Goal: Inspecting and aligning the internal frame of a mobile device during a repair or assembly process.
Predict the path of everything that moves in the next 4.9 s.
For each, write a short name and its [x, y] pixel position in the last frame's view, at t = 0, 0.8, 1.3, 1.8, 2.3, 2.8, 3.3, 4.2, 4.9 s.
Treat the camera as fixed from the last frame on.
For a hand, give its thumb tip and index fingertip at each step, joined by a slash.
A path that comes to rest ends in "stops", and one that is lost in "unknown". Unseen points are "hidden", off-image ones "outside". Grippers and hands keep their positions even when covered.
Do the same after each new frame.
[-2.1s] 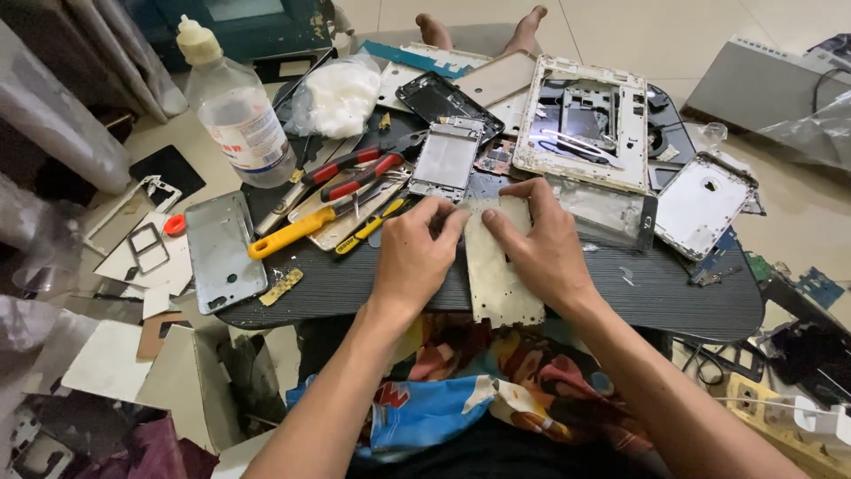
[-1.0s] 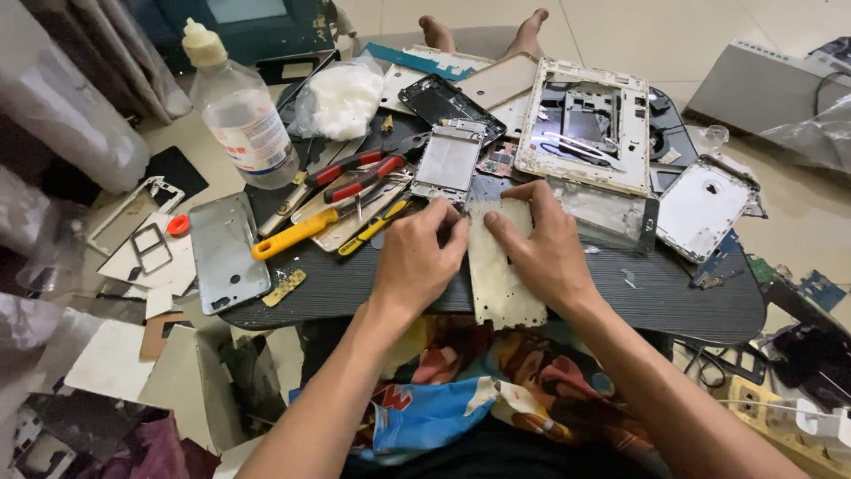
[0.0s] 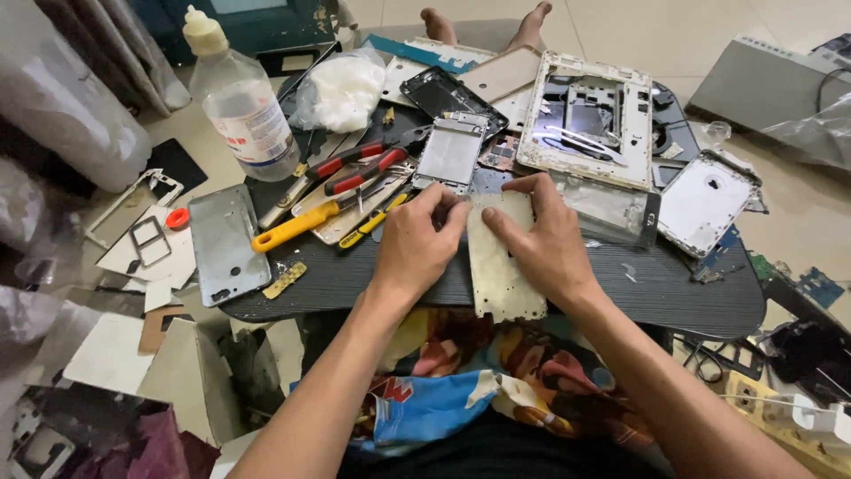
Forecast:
small dark scraper blade: hidden [470, 211] [470, 215] [471, 215] [473, 225] [475, 230] [470, 217] [474, 218] [470, 212]
left hand: [465, 209]/[460, 218] [468, 215]/[464, 224] [468, 221]/[464, 232] [470, 223]/[465, 235] [470, 235]/[462, 248] [474, 233]/[466, 247] [469, 224]/[465, 237] [468, 222]/[468, 230] [464, 221]/[465, 222]
right hand: [483, 215]/[505, 189] [505, 211]/[519, 175] [506, 209]/[521, 179] [504, 212]/[518, 179] [504, 212]/[519, 180] [495, 217]/[515, 187] [494, 214]/[518, 183] [491, 218]/[517, 177] [499, 212]/[514, 180]

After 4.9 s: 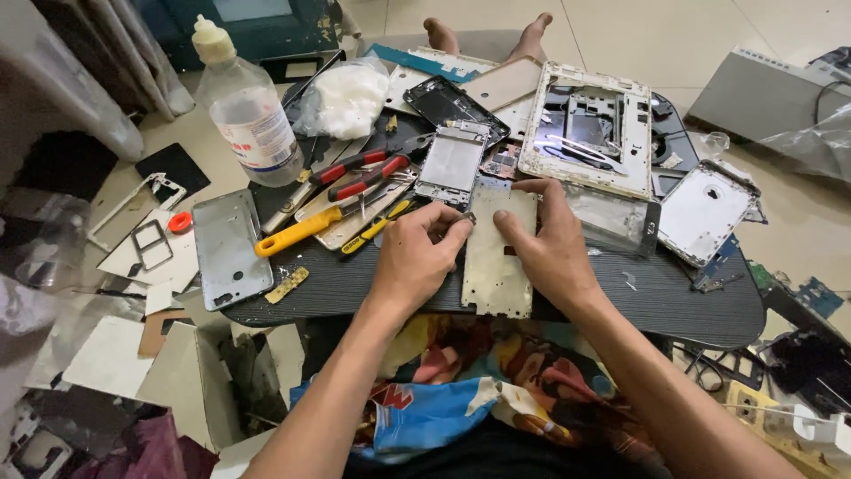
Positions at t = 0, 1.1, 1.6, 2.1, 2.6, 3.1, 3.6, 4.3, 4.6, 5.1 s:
beige metal phone plate: [500, 253] [506, 247] [508, 243] [504, 228] [504, 215] [485, 231] [489, 251] [485, 250] [513, 210] [512, 231]
left hand: [464, 226]/[464, 227] [460, 222]/[461, 224] [457, 218]/[458, 223] [440, 205]/[445, 212] [429, 190]/[435, 197] [424, 179]/[427, 189] [431, 194]/[435, 202] [426, 189]/[432, 194] [454, 206]/[454, 208] [465, 217]/[469, 218]
right hand: [499, 218]/[513, 186] [526, 201]/[529, 188] [533, 196]/[540, 184] [550, 191]/[565, 184] [558, 210]/[574, 203] [540, 234]/[541, 224] [531, 206]/[527, 217] [487, 228]/[498, 242] [522, 194]/[528, 189] [519, 208]/[524, 190]

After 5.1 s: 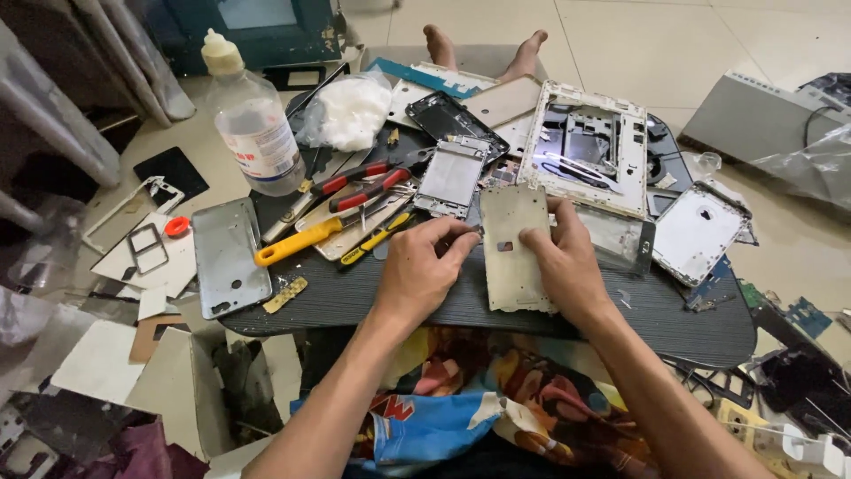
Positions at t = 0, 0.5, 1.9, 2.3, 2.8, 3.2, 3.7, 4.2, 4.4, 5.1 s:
right hand: [525, 227]/[530, 209] [502, 229]/[528, 216] stops

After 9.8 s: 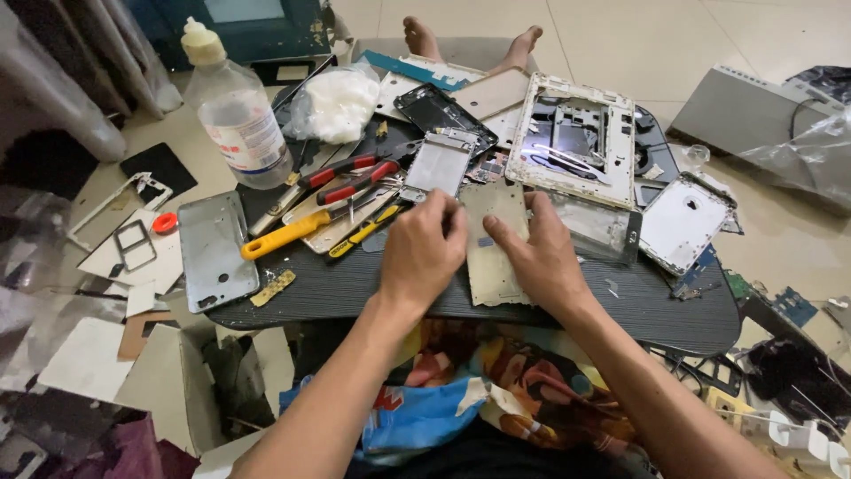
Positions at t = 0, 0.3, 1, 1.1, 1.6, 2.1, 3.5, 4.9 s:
beige metal phone plate: [497, 243] [498, 243] [495, 243] [498, 242] [498, 243] [496, 244] [496, 247] [494, 226]
left hand: [464, 216]/[464, 221] [464, 221]/[463, 226] [460, 211]/[460, 218] [465, 215]/[466, 222] [465, 218]/[466, 224] [466, 219]/[464, 224] [450, 198]/[448, 206] [446, 195]/[447, 203]
right hand: [489, 217]/[514, 207] [487, 217]/[512, 208] [489, 218]/[513, 210] [489, 217]/[513, 209] [487, 217]/[511, 209] [487, 217]/[511, 209] [478, 223]/[503, 210] [522, 202]/[526, 194]

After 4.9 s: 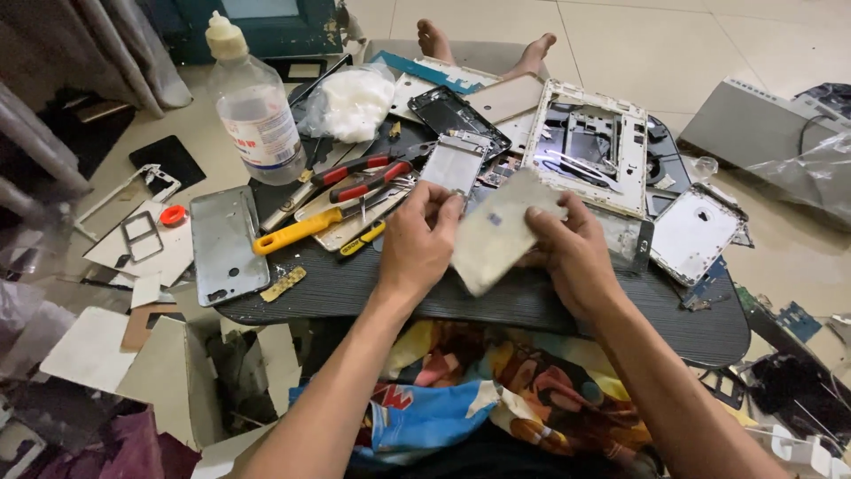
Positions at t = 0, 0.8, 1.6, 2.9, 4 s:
beige metal phone plate: [503, 232] [510, 251] [525, 210] [521, 219] [520, 219]
small dark scraper blade: hidden hidden [488, 211] [489, 228] [493, 235]
left hand: [456, 199]/[457, 207] [453, 194]/[453, 200] [479, 215]/[482, 217] [486, 231]/[475, 245] [492, 236]/[478, 248]
right hand: [532, 208]/[535, 200] [532, 221]/[508, 217] [536, 218]/[538, 199] [521, 211]/[532, 206] [520, 211]/[533, 207]

